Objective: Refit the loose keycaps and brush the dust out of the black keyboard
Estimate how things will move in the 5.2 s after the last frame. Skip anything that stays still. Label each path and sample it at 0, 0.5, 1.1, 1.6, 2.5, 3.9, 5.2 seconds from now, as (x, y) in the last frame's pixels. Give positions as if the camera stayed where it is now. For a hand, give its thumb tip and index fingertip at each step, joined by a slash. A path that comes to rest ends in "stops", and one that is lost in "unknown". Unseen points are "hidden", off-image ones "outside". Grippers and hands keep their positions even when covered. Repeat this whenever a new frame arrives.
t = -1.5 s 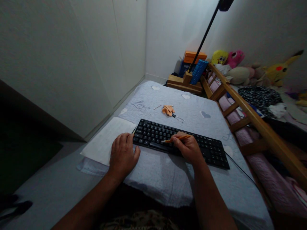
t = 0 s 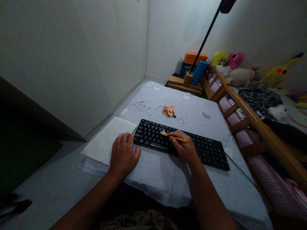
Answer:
small orange-handled brush: (173, 136) (177, 144) (179, 141) (175, 142) (180, 142) (170, 142) (176, 139)
right hand: (171, 137)/(167, 138) (176, 142)/(173, 147) (177, 140)/(174, 143) (173, 141)/(170, 144) (179, 142)/(177, 145) (170, 142)/(166, 144) (173, 136)/(172, 142)

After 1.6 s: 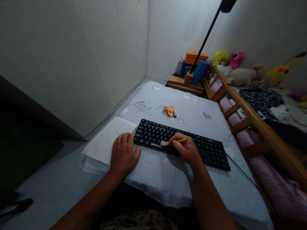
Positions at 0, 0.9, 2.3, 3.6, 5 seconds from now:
small orange-handled brush: (175, 142) (180, 142) (171, 142) (177, 139) (169, 132)
right hand: (173, 141)/(170, 144) (180, 142)/(177, 145) (170, 142)/(166, 144) (173, 136)/(172, 142) (166, 129)/(165, 134)

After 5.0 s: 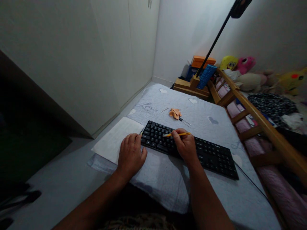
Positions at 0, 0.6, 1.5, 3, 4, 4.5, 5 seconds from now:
right hand: (174, 132)/(171, 137) (174, 130)/(171, 132) (177, 129)/(174, 130) (177, 129)/(174, 132) (172, 132)/(169, 135) (169, 133)/(166, 137) (174, 131)/(169, 134)

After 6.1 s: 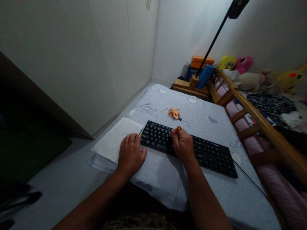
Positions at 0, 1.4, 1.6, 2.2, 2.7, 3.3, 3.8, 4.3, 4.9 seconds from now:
small orange-handled brush: (176, 131) (172, 136) (176, 132) (173, 133) (170, 136) stops
right hand: (173, 131)/(171, 136) (170, 132)/(168, 139) (174, 130)/(170, 134) (170, 131)/(167, 135) (168, 133)/(164, 137) stops

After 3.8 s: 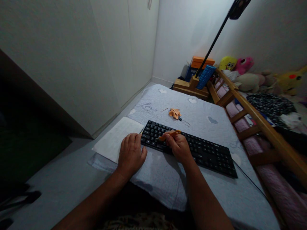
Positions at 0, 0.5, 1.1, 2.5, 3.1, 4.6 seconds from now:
small orange-handled brush: (169, 135) (168, 135) (169, 135) (168, 137) (173, 132) (168, 128)
right hand: (166, 134)/(162, 137) (166, 134)/(162, 137) (167, 133)/(163, 136) (166, 134)/(163, 139) (170, 132)/(166, 133) (165, 128)/(161, 131)

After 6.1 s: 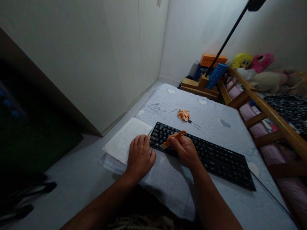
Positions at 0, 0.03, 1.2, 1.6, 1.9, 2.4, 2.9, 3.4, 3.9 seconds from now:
small orange-handled brush: (173, 140) (173, 139) (170, 137) (169, 142) (169, 138) (166, 139) (165, 137) (164, 136) (164, 141)
left hand: (151, 149)/(151, 139) (151, 149)/(151, 139) (150, 148)/(151, 135) (148, 146)/(150, 135) (147, 146)/(149, 135) stops
right hand: (171, 137)/(167, 143) (171, 137)/(167, 143) (168, 137)/(163, 136) (166, 141)/(163, 146) (168, 139)/(163, 140) (164, 139)/(160, 142) (161, 137)/(156, 135) (161, 136)/(156, 134) (161, 141)/(157, 143)

